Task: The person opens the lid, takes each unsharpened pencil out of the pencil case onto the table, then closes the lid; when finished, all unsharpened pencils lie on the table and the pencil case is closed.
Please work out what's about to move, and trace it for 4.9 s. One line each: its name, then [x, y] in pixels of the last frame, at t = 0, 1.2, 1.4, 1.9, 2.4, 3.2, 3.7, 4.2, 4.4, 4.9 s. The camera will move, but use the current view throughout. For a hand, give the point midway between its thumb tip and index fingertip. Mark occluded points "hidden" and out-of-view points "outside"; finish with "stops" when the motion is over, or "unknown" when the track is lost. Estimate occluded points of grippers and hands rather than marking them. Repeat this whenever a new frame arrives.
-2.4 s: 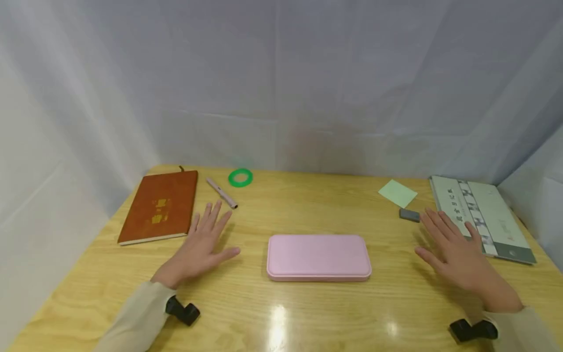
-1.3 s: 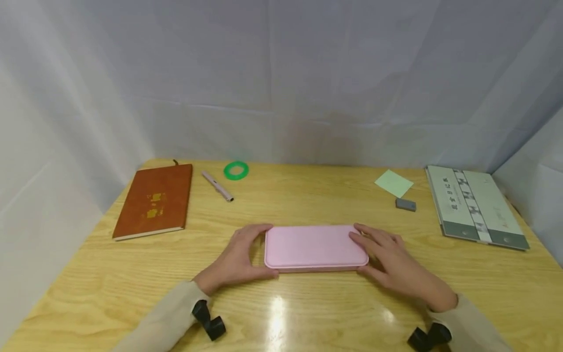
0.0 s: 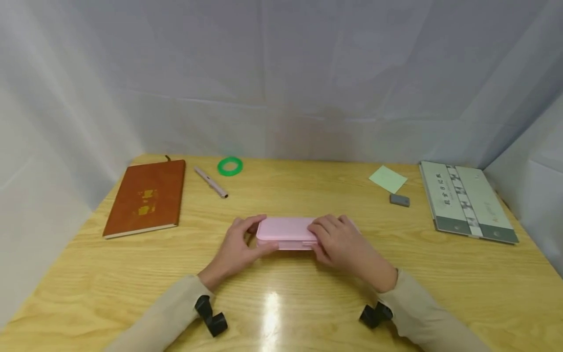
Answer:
black striped pencil: hidden hidden hidden hidden hidden hidden [301, 233] [368, 235] [401, 241] [388, 237]
right hand: [303, 234] [307, 190] [306, 185] [313, 184] [318, 228] [317, 234] [318, 231] [385, 238] [407, 245] [371, 229]

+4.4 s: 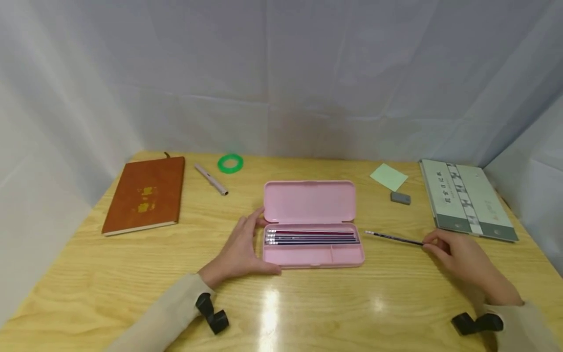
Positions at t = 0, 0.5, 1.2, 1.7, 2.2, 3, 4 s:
black striped pencil: [406, 241] [395, 236] [408, 236] stops
red striped pencil: [311, 232] [311, 232] [308, 232] [313, 230] [387, 232] [402, 239] [412, 241]
right hand: [408, 243] [372, 227] [315, 231] [321, 226] [390, 234] [392, 233] [351, 229]

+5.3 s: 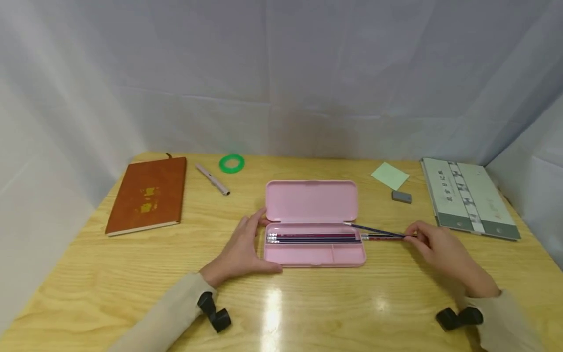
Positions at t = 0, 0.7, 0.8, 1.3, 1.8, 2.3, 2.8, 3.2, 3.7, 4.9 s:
blue striped pencil: [385, 232] [405, 242] [405, 241] [410, 239] stops
red striped pencil: hidden hidden hidden hidden [311, 232] [332, 221] [415, 248] [408, 246] [406, 244] [413, 241]
right hand: [392, 236] [409, 242] [403, 239] [355, 225] [324, 231] [344, 222] [422, 251] [415, 247] [381, 237] [326, 232]

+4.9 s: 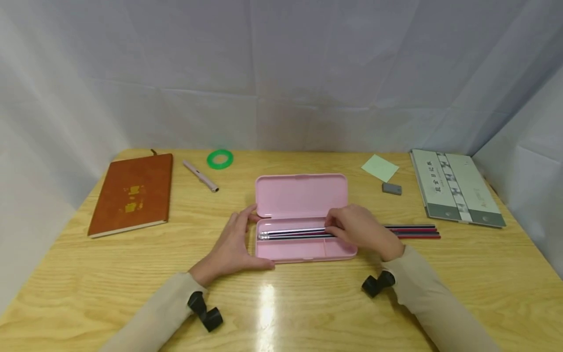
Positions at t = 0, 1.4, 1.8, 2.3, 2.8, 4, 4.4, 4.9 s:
blue striped pencil: [304, 231] [399, 244] [394, 239] [401, 237] stops
red striped pencil: [303, 234] [303, 234] [303, 234] [303, 230] [321, 222] [397, 243] [403, 240] [403, 240]
right hand: [318, 227] [408, 246] [378, 233] [321, 226] [337, 222] [387, 233] [336, 227] [316, 227]

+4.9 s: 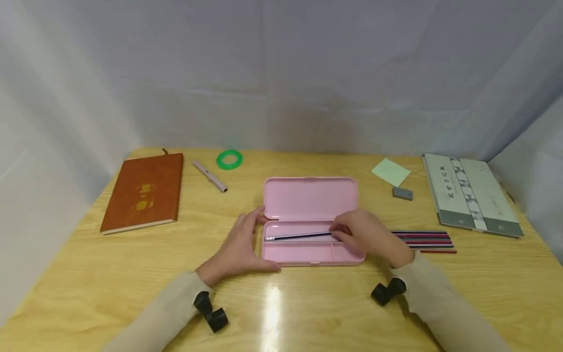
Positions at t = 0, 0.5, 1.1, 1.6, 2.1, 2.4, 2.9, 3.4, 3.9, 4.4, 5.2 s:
black striped pencil: [310, 236] [373, 235] [413, 259] [405, 254] [421, 253] stops
teal pencil: hidden [311, 241] [311, 241] [311, 241] [311, 241] [311, 241] [310, 242] [323, 238] [414, 270] [411, 259] [444, 255]
right hand: [323, 230] [387, 238] [425, 259] [389, 246] [347, 212] [332, 216] [325, 241] [339, 235] [426, 267] [410, 253] [354, 186]

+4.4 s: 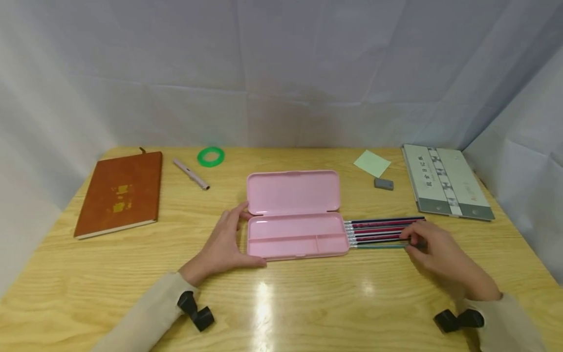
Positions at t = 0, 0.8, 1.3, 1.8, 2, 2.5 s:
pink pencil case: [296, 215] [296, 215] [299, 232] stops
teal pencil: [392, 247] [422, 242] stops
right hand: [391, 242] [337, 179] [339, 216] [328, 230] stops

